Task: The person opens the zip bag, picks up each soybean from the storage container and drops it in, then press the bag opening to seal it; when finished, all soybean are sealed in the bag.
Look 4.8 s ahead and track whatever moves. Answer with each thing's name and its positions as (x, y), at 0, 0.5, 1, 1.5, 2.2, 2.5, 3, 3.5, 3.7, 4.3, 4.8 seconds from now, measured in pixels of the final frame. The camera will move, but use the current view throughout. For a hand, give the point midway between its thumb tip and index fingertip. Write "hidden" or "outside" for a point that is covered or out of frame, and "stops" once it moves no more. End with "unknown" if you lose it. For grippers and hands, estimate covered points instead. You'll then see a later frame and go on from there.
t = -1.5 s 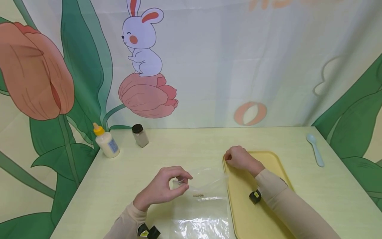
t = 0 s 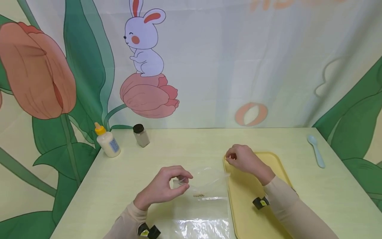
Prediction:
soybean: (226, 157) (225, 157) (222, 159) (217, 163) (211, 171) hidden hidden hidden hidden hidden hidden
right hand: (224, 156) (223, 156) (220, 158) (216, 162) (211, 168) (211, 167) (215, 160) (217, 154) (218, 152) (222, 150) (224, 150)

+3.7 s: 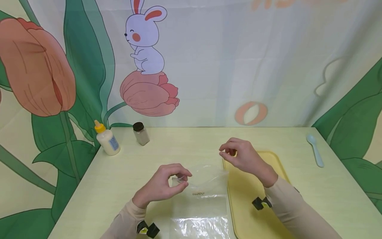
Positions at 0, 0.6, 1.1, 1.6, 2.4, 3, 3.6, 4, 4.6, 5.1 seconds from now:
right hand: (218, 151) (222, 148) (224, 149) (226, 150) (225, 154) (226, 156) (225, 155) (226, 153) (225, 151) (221, 152)

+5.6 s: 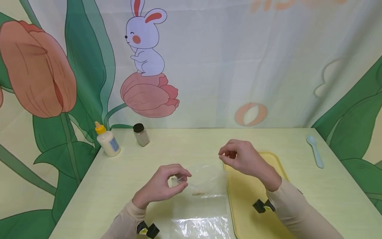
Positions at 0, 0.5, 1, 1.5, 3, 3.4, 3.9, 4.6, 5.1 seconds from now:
soybean: (220, 155) (215, 162) (212, 170) hidden hidden hidden hidden hidden hidden
right hand: (218, 154) (214, 160) (212, 164) (213, 162) (221, 151) (223, 151) (225, 151) (226, 152) (227, 153)

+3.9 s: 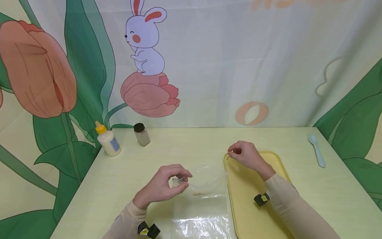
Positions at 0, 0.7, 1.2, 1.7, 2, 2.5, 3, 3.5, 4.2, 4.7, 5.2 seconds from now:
soybean: hidden hidden hidden hidden hidden (232, 157) (230, 155) (229, 155) (224, 154) (220, 156) (215, 161)
right hand: (225, 151) (227, 152) (228, 153) (227, 153) (228, 154) (229, 154) (228, 153) (227, 153) (223, 153) (219, 156) (215, 161)

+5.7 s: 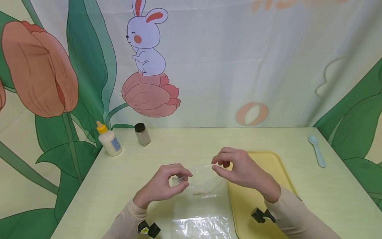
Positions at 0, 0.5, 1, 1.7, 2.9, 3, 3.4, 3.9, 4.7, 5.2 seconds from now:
right hand: (212, 163) (214, 160) (217, 153) (220, 150) (224, 152) (224, 152) (224, 154) stops

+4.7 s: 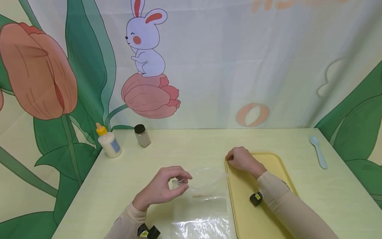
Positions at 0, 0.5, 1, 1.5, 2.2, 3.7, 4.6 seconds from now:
soybean: (227, 160) (228, 159) (228, 159) (227, 158) (225, 158) (213, 170) hidden
right hand: (225, 157) (226, 157) (226, 157) (225, 157) (223, 156) (213, 168) (218, 160)

